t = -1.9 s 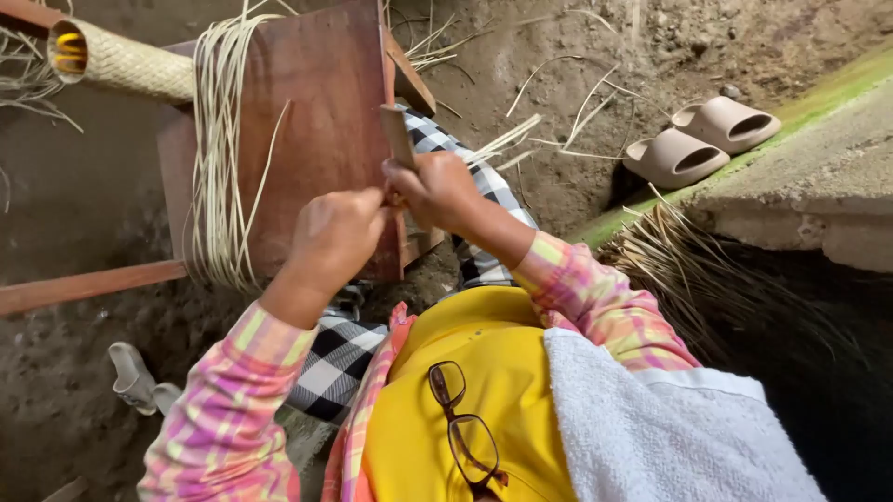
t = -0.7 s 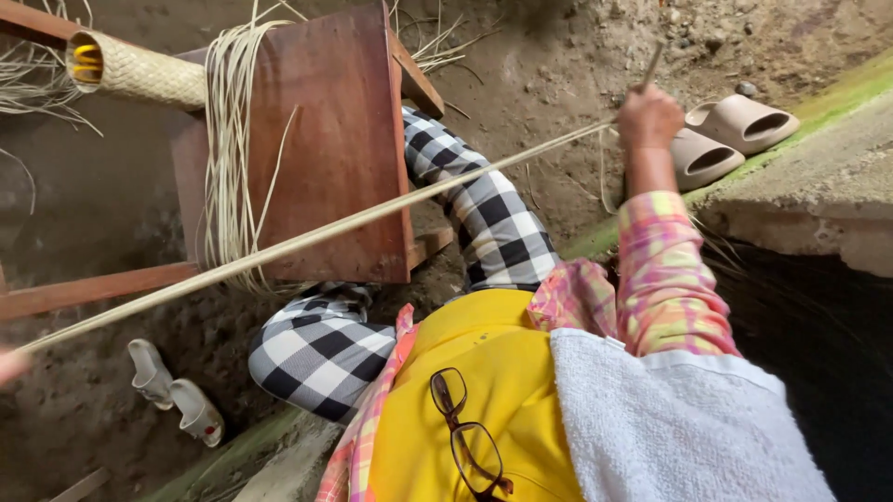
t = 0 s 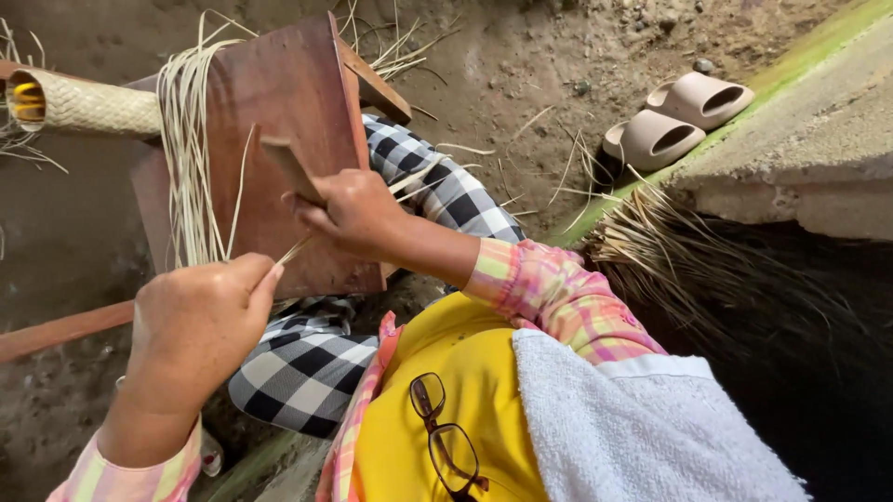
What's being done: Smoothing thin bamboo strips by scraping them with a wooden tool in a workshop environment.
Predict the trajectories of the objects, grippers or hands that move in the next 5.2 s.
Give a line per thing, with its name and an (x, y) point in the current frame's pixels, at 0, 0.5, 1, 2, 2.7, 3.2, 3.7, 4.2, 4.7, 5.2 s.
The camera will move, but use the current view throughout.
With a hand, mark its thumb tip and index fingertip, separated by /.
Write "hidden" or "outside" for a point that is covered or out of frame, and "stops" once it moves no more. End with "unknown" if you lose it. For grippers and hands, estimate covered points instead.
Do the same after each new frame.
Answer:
flat wooden scraping tool: (301, 181) (466, 73) (387, 240) (507, 58) outside outside (385, 9) (442, 63) (498, 149) (620, 136)
small bunch of thin bamboo strips: (398, 187) (323, 217) (378, 164) (310, 291) (102, 253) (205, 212) (239, 210) hidden hidden hidden
left hand: (270, 272)/(247, 303) (144, 349)/(152, 348) (311, 248)/(326, 259) unknown
right hand: (290, 204)/(286, 185) (465, 82)/(457, 89) (382, 221)/(356, 214) (491, 58)/(487, 78) outside unknown

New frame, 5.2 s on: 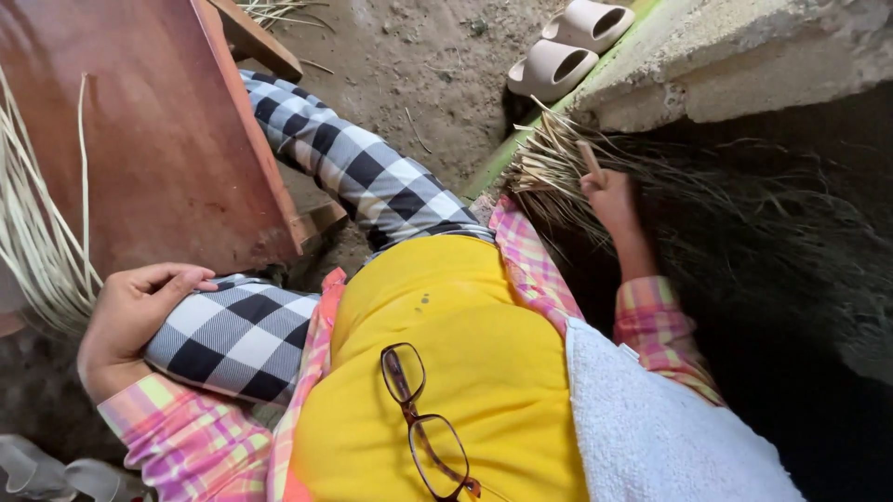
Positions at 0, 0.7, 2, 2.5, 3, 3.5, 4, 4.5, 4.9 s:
flat wooden scraping tool: (593, 165) (555, 209) (542, 251) (532, 185) (523, 123) (514, 65) (394, 127) (421, 44) (412, 58)
small bunch of thin bamboo strips: hidden (613, 238) (288, 224) (333, 82) outside (466, 26) (505, 80) (490, 61) (516, 69)
left hand: (201, 272)/(211, 279) (391, 194)/(398, 185) unknown
right hand: (587, 186)/(580, 182) (536, 224)/(537, 218) (519, 262)/(533, 262) outside unknown

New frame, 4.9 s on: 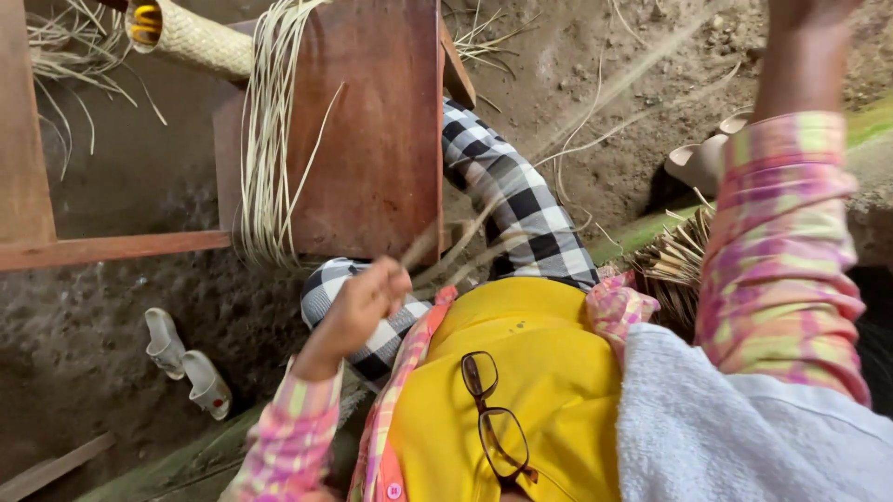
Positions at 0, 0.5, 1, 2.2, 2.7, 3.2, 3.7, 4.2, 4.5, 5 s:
flat wooden scraping tool: (468, 124) (455, 148) (436, 188) hidden (468, 134) (447, 164) (498, 96) (513, 90) (528, 85) (413, 160)
small bunch of thin bamboo strips: (572, 123) (513, 111) (521, 132) (548, 88) (555, 134) (550, 136) (568, 134) (547, 118) (601, 187) (626, 178)
left hand: (398, 284)/(407, 293) (432, 215)/(437, 207) (447, 234)/(456, 243) (403, 226)/(399, 229) (426, 213)/(437, 199) (431, 218)/(436, 216) (389, 233)/(394, 216) (368, 186)/(361, 191) (415, 212)/(422, 206) (416, 232)/(422, 228)
right hand: outside/(648, 25) (446, 177)/(454, 193) (433, 206)/(454, 210) (573, 45)/(571, 77) (464, 168)/(474, 198) (442, 190)/(467, 214) (488, 125)/(501, 132) outside (489, 103)/(477, 133) (398, 185)/(423, 218)

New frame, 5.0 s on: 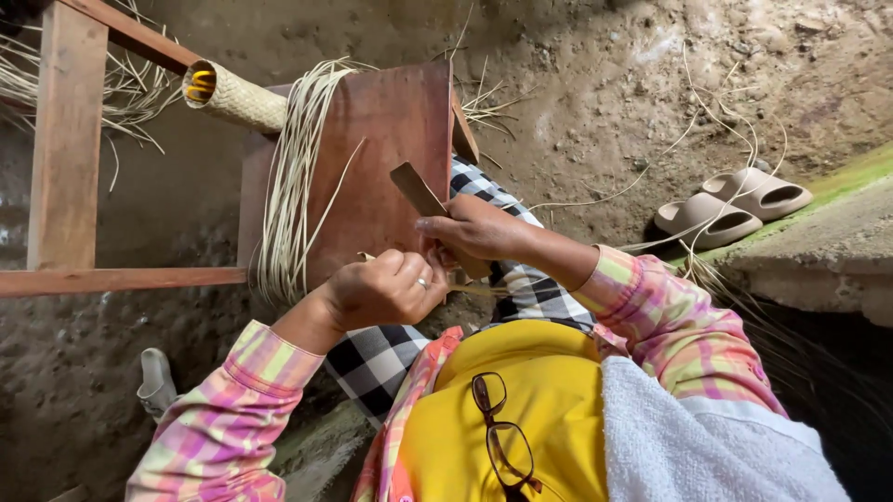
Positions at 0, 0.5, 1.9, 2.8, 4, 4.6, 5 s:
flat wooden scraping tool: (427, 204) (485, 137) (453, 182) (555, 164) (428, 228) (494, 156) (486, 181)
small bunch of thin bamboo strips: (614, 223) (581, 187) (596, 190) (542, 188) (559, 207) (545, 176) (495, 159)
left hand: (429, 265)/(434, 262) (387, 238)/(391, 233) (427, 222)/(425, 219) (369, 245)/(383, 231) (425, 269)/(428, 291) (426, 326)/(428, 353) (401, 291)/(414, 309)
right hand: (413, 225)/(433, 255) (473, 161)/(488, 180) (439, 209)/(452, 237) (553, 160)/(556, 170) (422, 244)/(440, 256) (498, 162)/(496, 177) unknown

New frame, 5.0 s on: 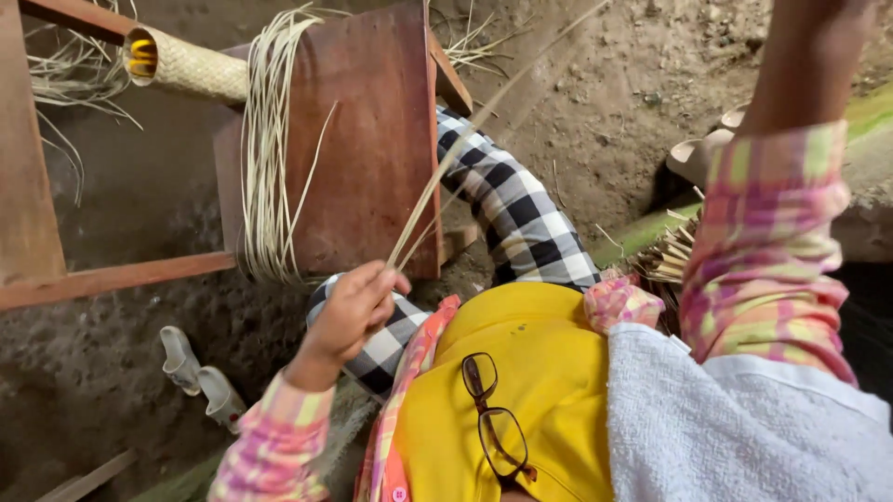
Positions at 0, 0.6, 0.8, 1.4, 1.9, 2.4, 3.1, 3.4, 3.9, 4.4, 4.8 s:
flat wooden scraping tool: (474, 144) (452, 218) (445, 135) (551, 102) (486, 153) (410, 228) (461, 170) (477, 152) (511, 114) (462, 157) (463, 168)
small bunch of thin bamboo strips: (481, 119) (519, 94) (533, 121) (508, 137) (541, 173) (489, 154) (570, 168) (464, 190) (565, 133) (548, 129) (557, 127)
left hand: (390, 275)/(406, 292) (425, 239)/(430, 252) (433, 243)/(440, 256) (435, 268)/(434, 290) (437, 259)/(445, 271) (423, 270)/(417, 293) (404, 330)/(400, 341) (419, 241)/(428, 235) (438, 223)/(444, 219) (433, 217)/(442, 223) (435, 218)/(442, 228)

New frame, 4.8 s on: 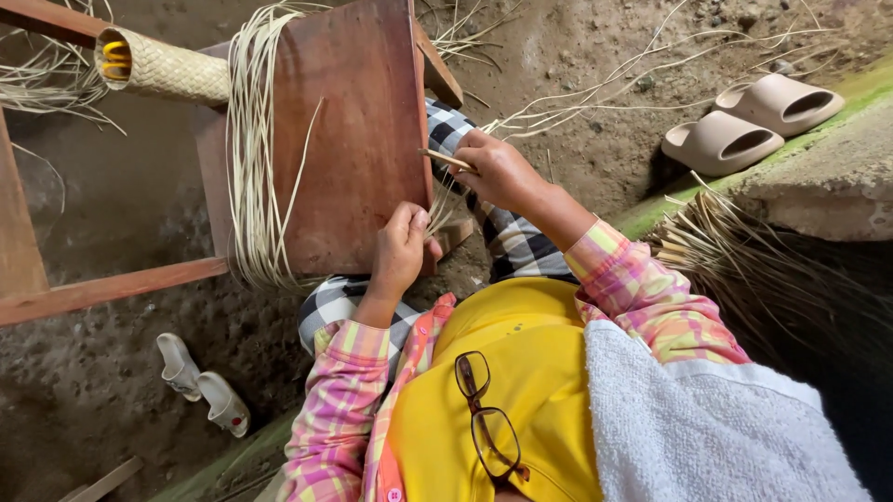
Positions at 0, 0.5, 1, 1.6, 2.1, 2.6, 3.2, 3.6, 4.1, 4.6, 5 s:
flat wooden scraping tool: (451, 162) (449, 166) (445, 167) (444, 177) (442, 182) (460, 148) (489, 125) (413, 206) (478, 120) (502, 123) (525, 126)
small bunch of thin bamboo strips: (544, 116) (540, 117) (540, 116) (537, 117) (537, 117) (541, 114) (544, 121) (525, 129) (546, 130) (539, 87) (478, 210)
left hand: (424, 214)/(432, 225) (433, 216)/(435, 216) (430, 218)/(433, 217) (430, 218)/(435, 221) (430, 218)/(437, 220) (423, 216)/(436, 230) (430, 220)/(437, 231) (422, 243)/(432, 250) (432, 280)/(433, 289) (365, 231)/(358, 224) (423, 219)/(428, 209)
right hand: (452, 178)/(455, 172) (456, 183)/(466, 174) (447, 183)/(455, 174) (450, 189)/(456, 178) (453, 192)/(451, 182) (465, 166)/(470, 157) (457, 133)/(457, 145) (413, 217)/(437, 219) (471, 137)/(474, 128) unknown

